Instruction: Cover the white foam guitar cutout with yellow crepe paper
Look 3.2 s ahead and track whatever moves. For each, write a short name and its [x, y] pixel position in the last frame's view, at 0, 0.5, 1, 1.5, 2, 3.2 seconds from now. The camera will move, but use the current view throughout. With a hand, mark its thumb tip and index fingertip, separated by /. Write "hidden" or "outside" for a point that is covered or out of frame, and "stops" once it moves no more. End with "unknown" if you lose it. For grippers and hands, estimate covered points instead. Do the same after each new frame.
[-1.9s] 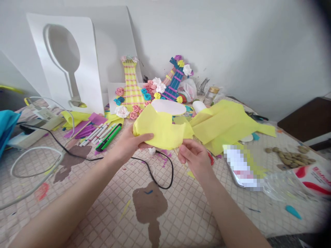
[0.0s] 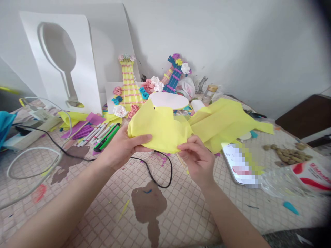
white foam guitar cutout with yellow crepe paper: [163, 121] [163, 114] [161, 111] [165, 77] [163, 83] [168, 111]
left hand: [154, 137]/[152, 125] [155, 136]/[150, 121] [155, 137]/[152, 122] [155, 138]/[152, 120] [152, 137]/[148, 120] [150, 153]/[149, 143]
right hand: [180, 151]/[178, 148] [189, 147]/[191, 140] [178, 149]/[176, 154] [182, 148]/[177, 149] [186, 140]/[185, 143] [172, 149]/[170, 143]

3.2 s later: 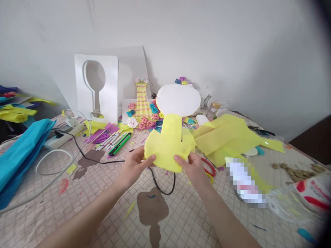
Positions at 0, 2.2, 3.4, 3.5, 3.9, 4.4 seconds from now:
white foam guitar cutout with yellow crepe paper: [173, 124] [143, 109] [176, 123] [175, 126] [172, 137] [169, 139]
red and yellow handled scissors: [207, 169] [207, 169] [207, 169] [207, 169] [207, 169] [206, 177]
right hand: [175, 156]/[174, 151] [192, 150]/[189, 144] [181, 153]/[178, 149] [184, 156]/[180, 152] [201, 174]/[199, 167] [209, 177]/[216, 182]

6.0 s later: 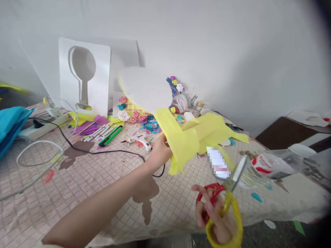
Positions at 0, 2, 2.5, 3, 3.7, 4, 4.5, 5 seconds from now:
white foam guitar cutout with yellow crepe paper: [163, 117] [100, 153] [114, 145] [139, 158] [141, 162] stops
red and yellow handled scissors: [225, 201] [151, 142] hidden hidden [164, 144] stops
left hand: [183, 146]/[181, 139] [126, 125]/[122, 122] [127, 132]/[126, 127] [137, 147]/[138, 144] [142, 157]/[143, 151] stops
right hand: [207, 201]/[207, 201] [148, 142]/[148, 148] unknown

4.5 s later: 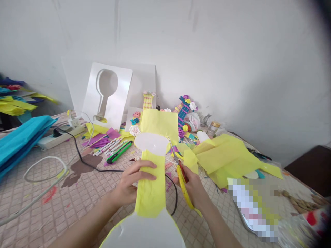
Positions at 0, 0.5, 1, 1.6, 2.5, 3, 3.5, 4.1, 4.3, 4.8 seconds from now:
white foam guitar cutout with yellow crepe paper: [151, 195] [151, 195] [150, 195] [153, 200] [153, 201] [150, 192] [162, 211] [162, 212] [165, 214] [165, 214]
red and yellow handled scissors: [180, 174] [180, 174] [180, 174] [183, 175] [183, 175] [198, 185] [201, 194] stops
left hand: [153, 188]/[155, 181] [154, 189]/[155, 181] [153, 189]/[155, 182] [157, 195]/[159, 188] [157, 195]/[158, 187] [152, 182]/[152, 176] [165, 211]/[168, 204] [164, 207]/[168, 202] [167, 214]/[171, 206] [167, 214]/[171, 207]
right hand: [175, 178]/[173, 172] [175, 179]/[174, 176] [177, 179]/[173, 176] [176, 174]/[176, 177] [174, 176]/[175, 177] [191, 184]/[194, 182] [204, 158]/[192, 163] [195, 166]/[194, 166] [194, 164]/[188, 162] [185, 170]/[182, 165]

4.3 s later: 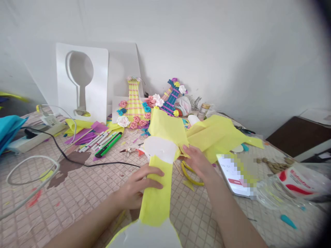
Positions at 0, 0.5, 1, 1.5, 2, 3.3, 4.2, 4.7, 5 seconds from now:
white foam guitar cutout with yellow crepe paper: [157, 196] [156, 196] [157, 198] [160, 194] [157, 201] [157, 204] [150, 200] [152, 200] [155, 202]
left hand: [158, 196]/[161, 189] [159, 196]/[161, 189] [160, 202]/[163, 192] [151, 169]/[148, 151] [160, 173]/[164, 171] [158, 170]/[162, 171] [151, 163]/[153, 161] [153, 164]/[155, 163] [153, 173]/[161, 162]
right hand: [183, 146]/[178, 145] [174, 154]/[171, 149] [176, 152]/[174, 147] [175, 152]/[176, 141] [178, 158]/[175, 149] [177, 154]/[175, 151] [178, 162]/[168, 147] [180, 153]/[176, 151] [182, 147]/[181, 150]

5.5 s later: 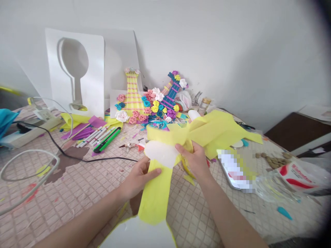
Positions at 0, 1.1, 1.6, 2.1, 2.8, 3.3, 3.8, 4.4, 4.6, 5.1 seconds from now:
white foam guitar cutout with yellow crepe paper: [155, 197] [151, 193] [113, 173] [123, 182] [128, 186] [115, 200] [114, 202] [114, 202] [115, 204] [115, 205]
white hot glue gun: [133, 145] [133, 145] [133, 145] [154, 139] [196, 126] [179, 142] [170, 152] [169, 152] [170, 151] [171, 149]
left hand: [163, 170]/[163, 161] [156, 160]/[165, 161] [103, 129]/[125, 131] [121, 142]/[144, 150] [134, 148]/[148, 160] [143, 155]/[155, 174] [143, 159]/[156, 178] [144, 158]/[159, 178] [144, 159]/[160, 179] [146, 160]/[161, 181]
right hand: [177, 145]/[178, 141] [183, 140]/[181, 139] [154, 148]/[154, 149] unknown

